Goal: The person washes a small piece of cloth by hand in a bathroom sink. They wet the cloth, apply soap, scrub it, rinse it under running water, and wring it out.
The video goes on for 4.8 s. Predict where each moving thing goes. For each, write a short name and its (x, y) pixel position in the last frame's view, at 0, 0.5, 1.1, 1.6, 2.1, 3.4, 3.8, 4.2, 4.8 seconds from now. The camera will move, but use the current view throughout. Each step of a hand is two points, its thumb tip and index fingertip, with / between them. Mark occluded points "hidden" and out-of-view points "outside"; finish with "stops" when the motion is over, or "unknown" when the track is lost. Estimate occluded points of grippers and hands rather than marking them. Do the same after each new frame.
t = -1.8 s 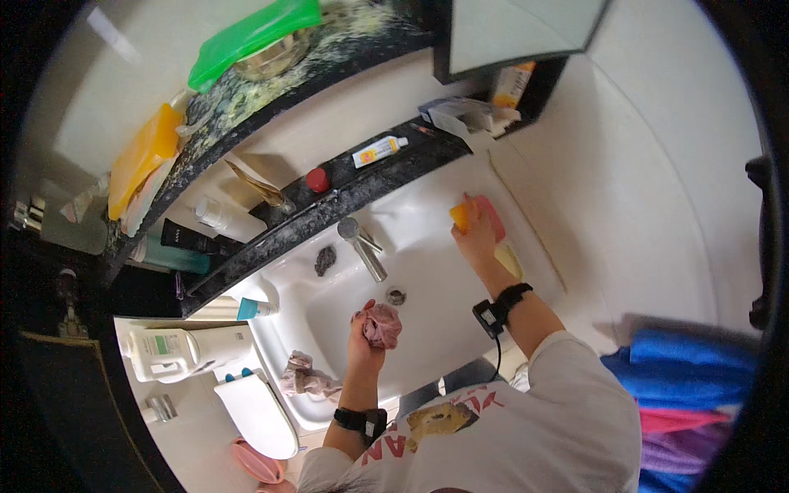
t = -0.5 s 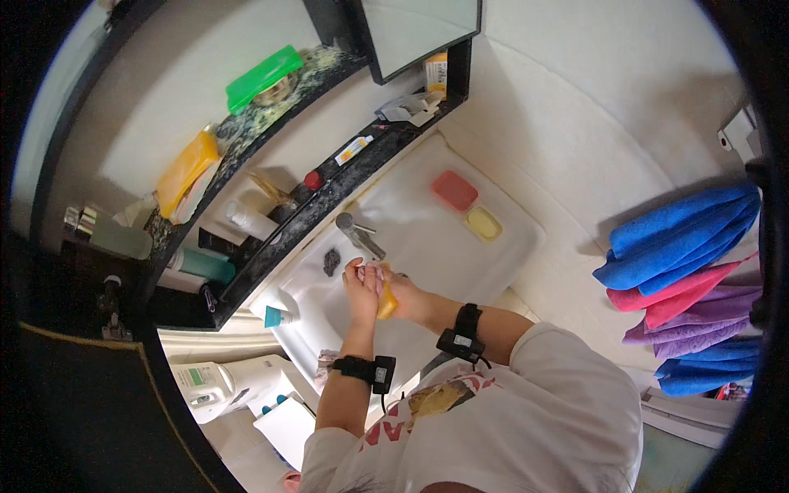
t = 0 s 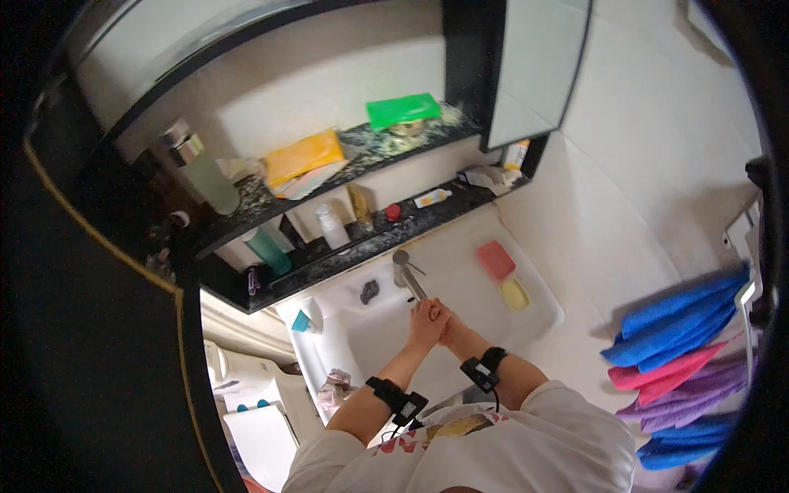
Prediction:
orange soap bar: (425, 329) (431, 321) (437, 313) (441, 315) (440, 300) hidden (432, 317) (436, 292) hidden
small pink sock: (434, 312) (415, 296) (416, 292) (438, 299) (426, 288) (440, 283) (434, 286) (428, 288) (437, 283)
left hand: (439, 304)/(429, 305) (437, 295)/(421, 291) (433, 290)/(424, 286) (434, 288)/(429, 292) (433, 282)/(421, 282) (448, 277)/(430, 278) (419, 272)/(417, 281) (419, 270)/(407, 269) (445, 288)/(428, 278)
right hand: (431, 298)/(423, 301) (408, 299)/(404, 303) (423, 280)/(422, 288) (424, 277)/(425, 292) (422, 273)/(416, 282) (421, 275)/(414, 281) (425, 273)/(409, 276) (430, 266)/(413, 271) (426, 272)/(415, 278)

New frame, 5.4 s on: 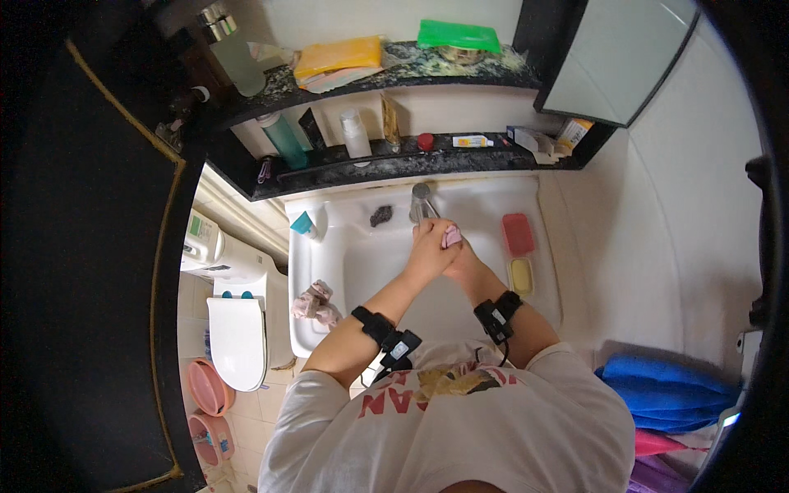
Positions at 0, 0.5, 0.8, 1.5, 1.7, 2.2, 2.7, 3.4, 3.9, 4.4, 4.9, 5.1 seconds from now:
orange soap bar: hidden (437, 260) (437, 260) (449, 220) (444, 247) (446, 240) (435, 261) (438, 218) (440, 232) (426, 288) (436, 285) (447, 241)
small pink sock: (451, 237) (432, 229) (427, 227) (448, 230) (439, 230) (435, 236) (423, 220) (435, 229) (427, 242) (419, 253) (433, 250) (439, 249)
left hand: (448, 243)/(443, 223) (449, 237)/(438, 222) (441, 230)/(425, 220) (455, 238)/(448, 220) (449, 224)/(436, 225) (433, 210)/(421, 203) (445, 219)/(429, 217) (446, 225)/(429, 228) (437, 246)/(434, 231) (437, 254)/(423, 250) (445, 246)/(431, 243) (456, 255)/(441, 241)
right hand: (444, 225)/(423, 222) (442, 221)/(423, 219) (439, 224)/(420, 226) (446, 218)/(428, 218) (444, 216)/(426, 217) (453, 213)/(432, 212) (438, 223)/(423, 220) (439, 209)/(421, 209) (444, 226)/(422, 223) (435, 258)/(421, 253) (444, 250)/(428, 248) (448, 239)/(437, 239)

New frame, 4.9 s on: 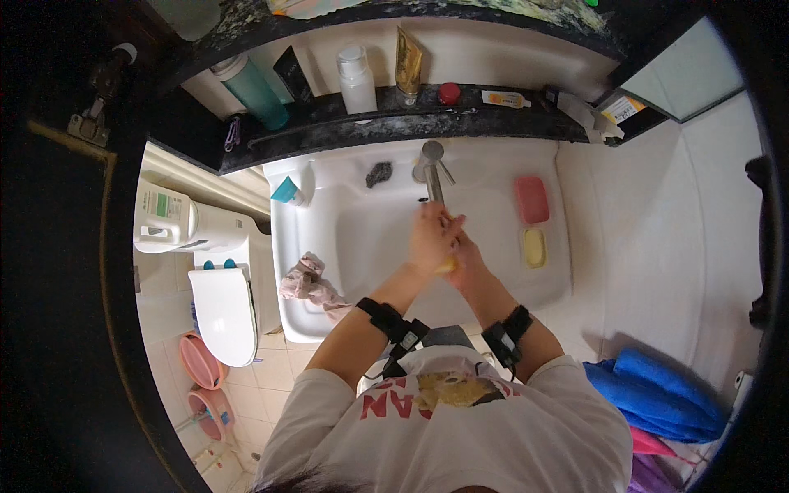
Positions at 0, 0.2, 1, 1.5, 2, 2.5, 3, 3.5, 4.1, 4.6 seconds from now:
orange soap bar: (448, 263) (465, 214) (471, 238) (464, 275) (457, 241) (446, 243) (438, 287) (435, 268) (432, 245) hidden
small pink sock: (448, 225) (454, 223) (468, 224) (458, 239) (484, 260) (446, 255) (433, 252) (441, 261) (424, 258) (419, 254)
left hand: (462, 221)/(444, 216) (474, 232)/(457, 215) (463, 200)/(436, 188) (465, 238)/(452, 232) (479, 263)/(469, 245) (440, 239)/(443, 240) (441, 250)/(431, 245) (444, 264)/(435, 250) (417, 234)/(418, 232) (430, 257)/(421, 249)
right hand: (457, 222)/(439, 218) (466, 212)/(453, 212) (482, 202)/(468, 199) (460, 239)/(447, 240) (471, 236)/(458, 234) (448, 242)/(437, 241) (446, 247)/(431, 247) (432, 252)/(423, 248) (444, 244)/(429, 237) (429, 244)/(415, 242)

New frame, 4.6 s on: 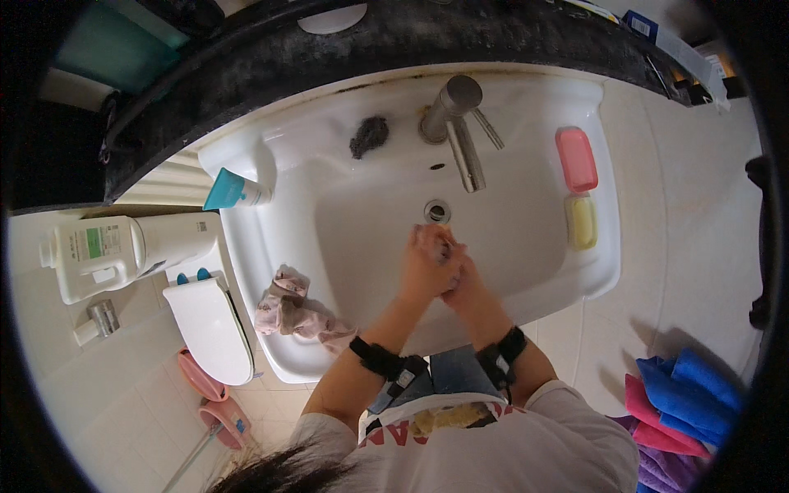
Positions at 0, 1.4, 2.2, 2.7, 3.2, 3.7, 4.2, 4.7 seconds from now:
orange soap bar: hidden (477, 207) (473, 212) (488, 210) (483, 229) (478, 250) (475, 213) (465, 241)
small pink sock: (443, 249) (476, 229) (480, 239) (493, 235) (475, 233) (454, 224) (481, 238) (465, 212)
left hand: (460, 253)/(445, 241) (481, 225)/(461, 206) (479, 223)/(474, 224) (496, 236)/(491, 211) (487, 229)/(474, 222) (482, 235)/(461, 219) (487, 234)/(468, 213) (468, 175)/(467, 176)
right hand: (454, 231)/(433, 229) (486, 212)/(463, 207) (488, 214)/(467, 208) (495, 215)/(472, 207) (483, 223)/(466, 220) (489, 215)/(463, 212) (480, 220)/(460, 214) (467, 197)/(443, 199)

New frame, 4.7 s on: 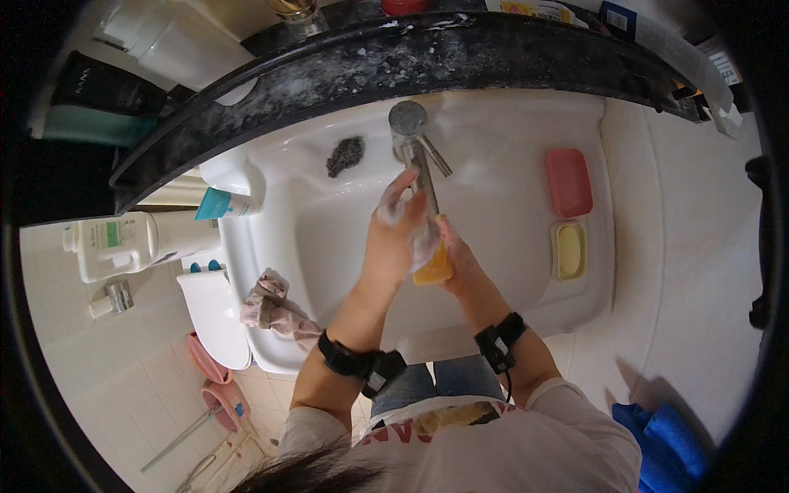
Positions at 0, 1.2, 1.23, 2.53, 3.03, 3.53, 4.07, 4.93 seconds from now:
orange soap bar: (433, 261) (456, 252) (461, 255) (567, 184) stops
small pink sock: (419, 237) (403, 172) (394, 175) (436, 265) (403, 258) (393, 228) (397, 225) (413, 244)
left hand: (420, 201)/(424, 201) (433, 164)/(410, 177) (423, 162)/(406, 176) (429, 235)/(424, 260) (370, 240)/(388, 248) (376, 252)/(372, 243) (404, 232)/(391, 223) (406, 248)/(402, 247)
right hand: (441, 218)/(418, 218) (452, 264)/(448, 240) (456, 264)/(454, 240) (438, 238)/(433, 247) (440, 226)/(443, 235) (407, 257)/(415, 225) (412, 242)/(413, 235) (428, 243)/(432, 221)

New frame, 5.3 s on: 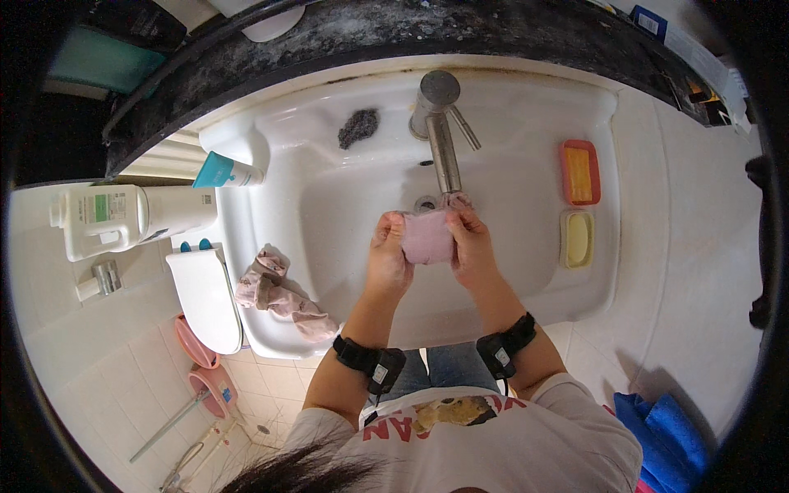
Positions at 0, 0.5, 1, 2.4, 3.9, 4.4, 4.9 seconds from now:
small pink sock: (428, 237) (447, 245) (446, 242) (425, 234) (417, 239) (446, 247) (451, 245)
left hand: (395, 216)/(406, 218) (448, 232)/(429, 240) (447, 223)/(426, 246) (431, 204)/(428, 230) (409, 213)/(415, 222) (450, 216)/(430, 241) (444, 206)/(424, 235)
right hand: (453, 214)/(443, 217) (449, 216)/(436, 218) (448, 209)/(440, 220) (451, 208)/(439, 217) (429, 227)/(426, 232) (441, 217)/(437, 220) (447, 217)/(441, 217)

